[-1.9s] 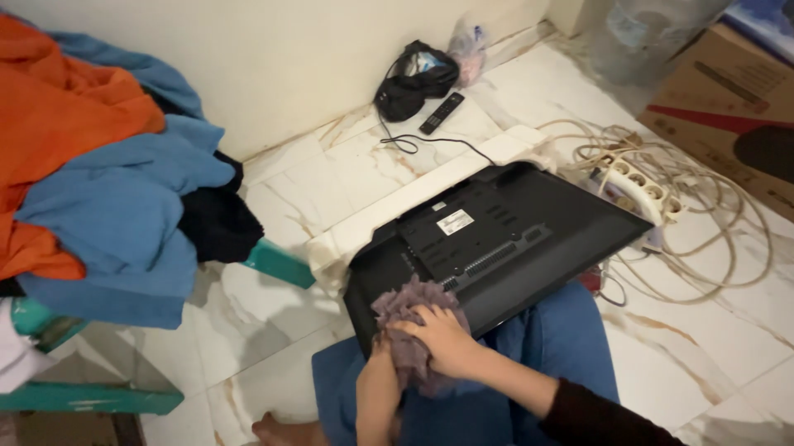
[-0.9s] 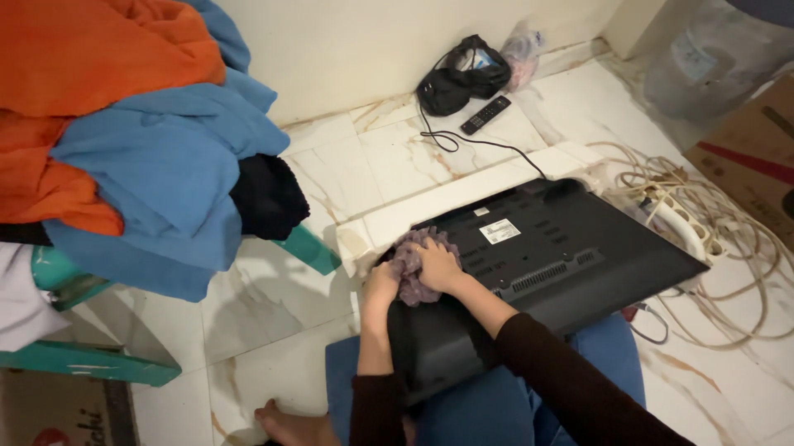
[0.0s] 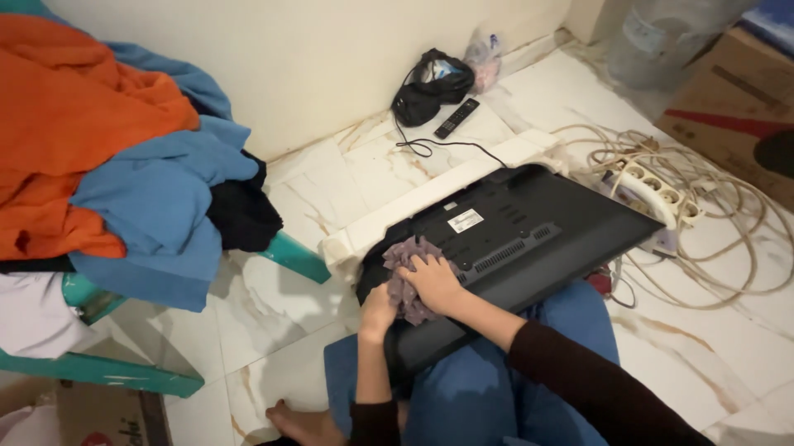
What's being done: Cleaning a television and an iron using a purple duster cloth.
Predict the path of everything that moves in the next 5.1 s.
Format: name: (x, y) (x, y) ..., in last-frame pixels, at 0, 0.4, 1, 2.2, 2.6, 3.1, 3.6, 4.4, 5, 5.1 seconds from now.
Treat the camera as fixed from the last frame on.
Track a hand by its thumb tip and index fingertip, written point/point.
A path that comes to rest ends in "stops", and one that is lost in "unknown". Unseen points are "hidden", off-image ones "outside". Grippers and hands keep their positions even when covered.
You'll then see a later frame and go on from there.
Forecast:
black flat-screen television: (494, 254) (501, 253) (496, 252) (498, 244) (490, 248) (493, 246) (493, 250) (499, 241) (491, 238) (492, 235)
purple duster cloth: (414, 278) (449, 255) (559, 219) (438, 321) (525, 284) (575, 271) (623, 239) (509, 225) (535, 183) (540, 177)
left hand: (400, 282)/(397, 289) (431, 263)/(431, 257) (541, 239)/(535, 208) (419, 364)/(408, 330) (493, 300)/(494, 274) (544, 287)/(545, 262) (598, 272)/(600, 228) (494, 270)/(480, 239) (513, 259)/(485, 230) (514, 259)/(486, 230)
right hand: (417, 290)/(398, 269) (454, 265)/(438, 242) (563, 241)/(556, 206) (446, 353)/(424, 324) (532, 302)/(516, 269) (583, 291)/(572, 251) (633, 257)/(631, 221) (501, 270)/(485, 221) (538, 190)/(544, 160) (533, 182)/(541, 153)

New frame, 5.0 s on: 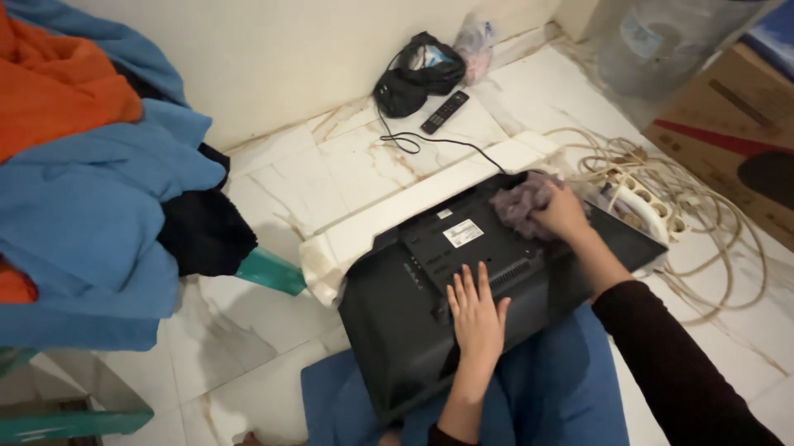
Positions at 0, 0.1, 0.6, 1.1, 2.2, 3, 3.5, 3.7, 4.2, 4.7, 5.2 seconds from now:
purple duster cloth: (526, 204) (531, 196) (560, 186) (610, 223) (593, 275) (640, 299) (532, 290) (506, 264) (400, 250) (385, 257) (369, 301)
left hand: (507, 297)/(478, 263) (508, 297)/(479, 264) (508, 296)/(480, 265) (508, 298)/(482, 267) (507, 302)/(483, 270) (491, 343)/(506, 305) (497, 343)/(503, 312) (499, 340)/(501, 312) (510, 342)/(505, 308) (515, 335)/(504, 304) (511, 327)/(508, 295)
right hand: (529, 212)/(537, 180) (524, 202)/(533, 171) (550, 198)/(564, 164) (600, 239)/(619, 207) (595, 298)/(605, 266) (637, 310)/(672, 293) (535, 317)/(540, 277) (503, 283)/(505, 242) (397, 271)/(387, 241) (382, 272)/(366, 252) (371, 328)/(345, 307)

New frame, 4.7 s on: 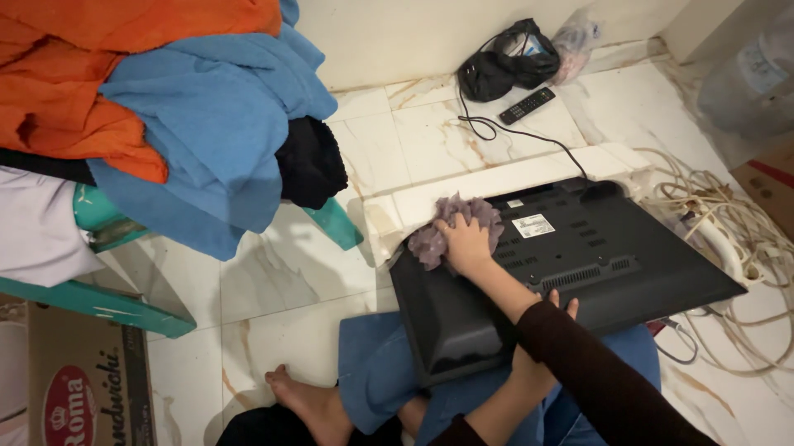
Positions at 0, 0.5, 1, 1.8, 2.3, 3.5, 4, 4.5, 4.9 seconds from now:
black flat-screen television: (553, 264) (557, 264) (558, 264) (569, 276) (572, 272) (559, 276) (557, 274) (561, 275) (572, 263)
purple duster cloth: (454, 232) (435, 269) (462, 314) (659, 296) (561, 334) (636, 312) (638, 326) (659, 354) (693, 360)
left hand: (575, 335)/(573, 302) (571, 326)/(576, 294) (562, 366)/(567, 331) (562, 351)/(570, 322) (545, 317)/(536, 277) (529, 307)/(527, 281) (552, 381)/(560, 325) (516, 349)/(546, 312) (516, 327)/(543, 280)
right hand: (448, 245)/(437, 222) (431, 295)/(411, 269) (478, 341)/(452, 307) (652, 326)/(675, 290) (555, 365)/(565, 328) (631, 336)/(652, 306) (637, 355)/(664, 323) (666, 380)/(684, 349) (696, 384)/(715, 360)

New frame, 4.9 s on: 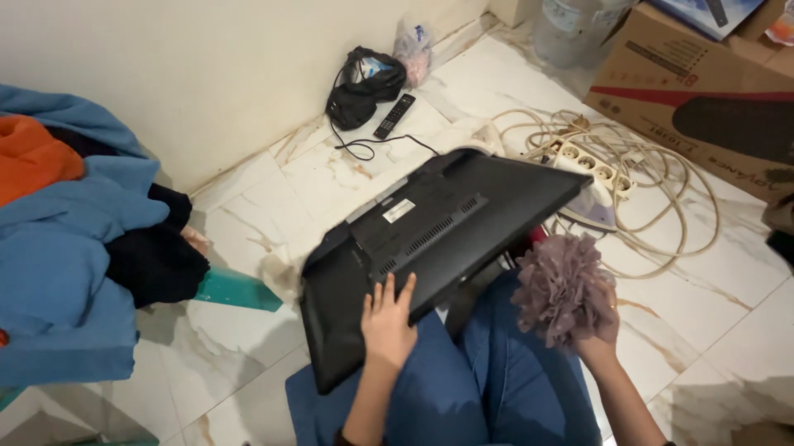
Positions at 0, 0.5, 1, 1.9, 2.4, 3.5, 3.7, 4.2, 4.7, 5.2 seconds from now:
black flat-screen television: (432, 248) (405, 207) (388, 178) (381, 173) (383, 170) (368, 166) (370, 164) stops
purple duster cloth: (562, 289) (545, 286) (507, 289) (516, 269) (514, 170) (442, 142) (375, 210) (329, 246) (438, 171) (479, 138)
left hand: (409, 322)/(410, 273) (358, 264)/(362, 215) (339, 232)/(343, 184) (329, 209)/(336, 166) (328, 211)/(339, 167) (343, 181)/(337, 167) stops
right hand: (573, 308)/(575, 281) (556, 302)/(561, 274) (524, 308)/(517, 272) (535, 294)/(527, 267) (529, 188)/(527, 153) (428, 149)/(469, 134) (368, 228)/(378, 199) (334, 277)/(308, 279) (438, 185)/(439, 169) (467, 145)/(480, 123)

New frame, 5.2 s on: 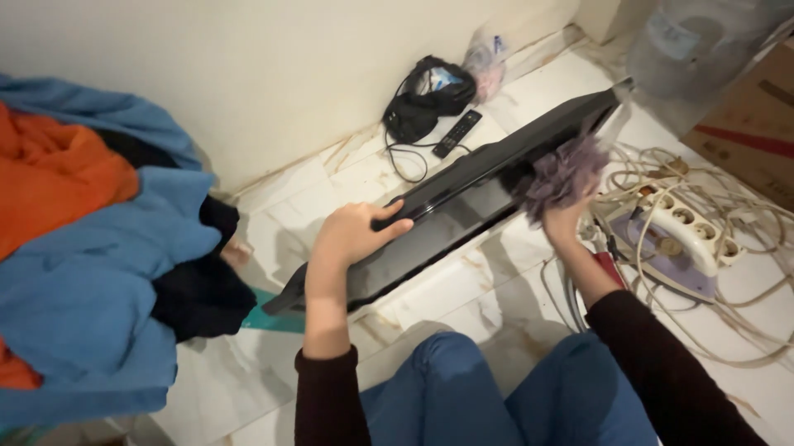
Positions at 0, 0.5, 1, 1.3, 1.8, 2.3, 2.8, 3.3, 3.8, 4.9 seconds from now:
black flat-screen television: (449, 208) (452, 211) (450, 212) (453, 207) (452, 210) (446, 215) (447, 210) (450, 220) (459, 220) (454, 228)
purple duster cloth: (563, 177) (557, 166) (517, 220) (470, 244) (496, 223) (491, 227) (477, 220) (454, 177) (422, 210) (351, 251)
left hand: (413, 227)/(402, 205) (414, 224)/(401, 205) (412, 224)/(398, 207) (413, 223)/(398, 206) (412, 249)/(406, 201) (410, 249)/(403, 204) (409, 249)/(402, 203) (410, 257)/(395, 208) (413, 260)/(393, 189) (327, 292)/(319, 276)
right hand: (547, 183)/(568, 160) (546, 177)/(588, 156) (512, 225)/(527, 200) (468, 251)/(488, 222) (496, 223)/(508, 210) (497, 228)/(503, 216) (466, 241)/(496, 209) (465, 215)/(457, 166) (440, 239)/(409, 191) (347, 281)/(320, 235)

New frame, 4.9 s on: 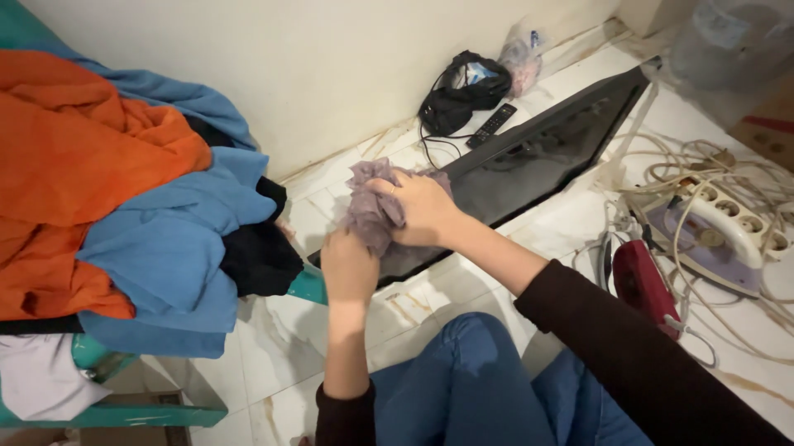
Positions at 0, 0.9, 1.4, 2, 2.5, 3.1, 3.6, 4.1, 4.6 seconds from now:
black flat-screen television: (481, 188) (466, 195) (468, 188) (480, 191) (474, 186) (482, 190) (472, 190) (467, 197) (481, 203)
purple duster cloth: (391, 203) (553, 106) (561, 96) (457, 172) (379, 204) (452, 176) (524, 129) (538, 125) (486, 172)
left hand: (368, 241)/(363, 227) (527, 147)/(517, 137) (526, 129)/(523, 124) (427, 204)/(427, 197) (352, 249)/(353, 231) (420, 219)/(419, 219) (494, 164)/(486, 161) (504, 159)/(497, 151) (453, 208)/(448, 196)
right hand: (386, 230)/(365, 187) (552, 140)/(545, 87) (557, 123)/(549, 75) (459, 198)/(439, 154) (372, 231)/(357, 193) (453, 204)/(434, 162) (524, 154)/(513, 112) (530, 143)/(529, 105) (488, 196)/(474, 153)

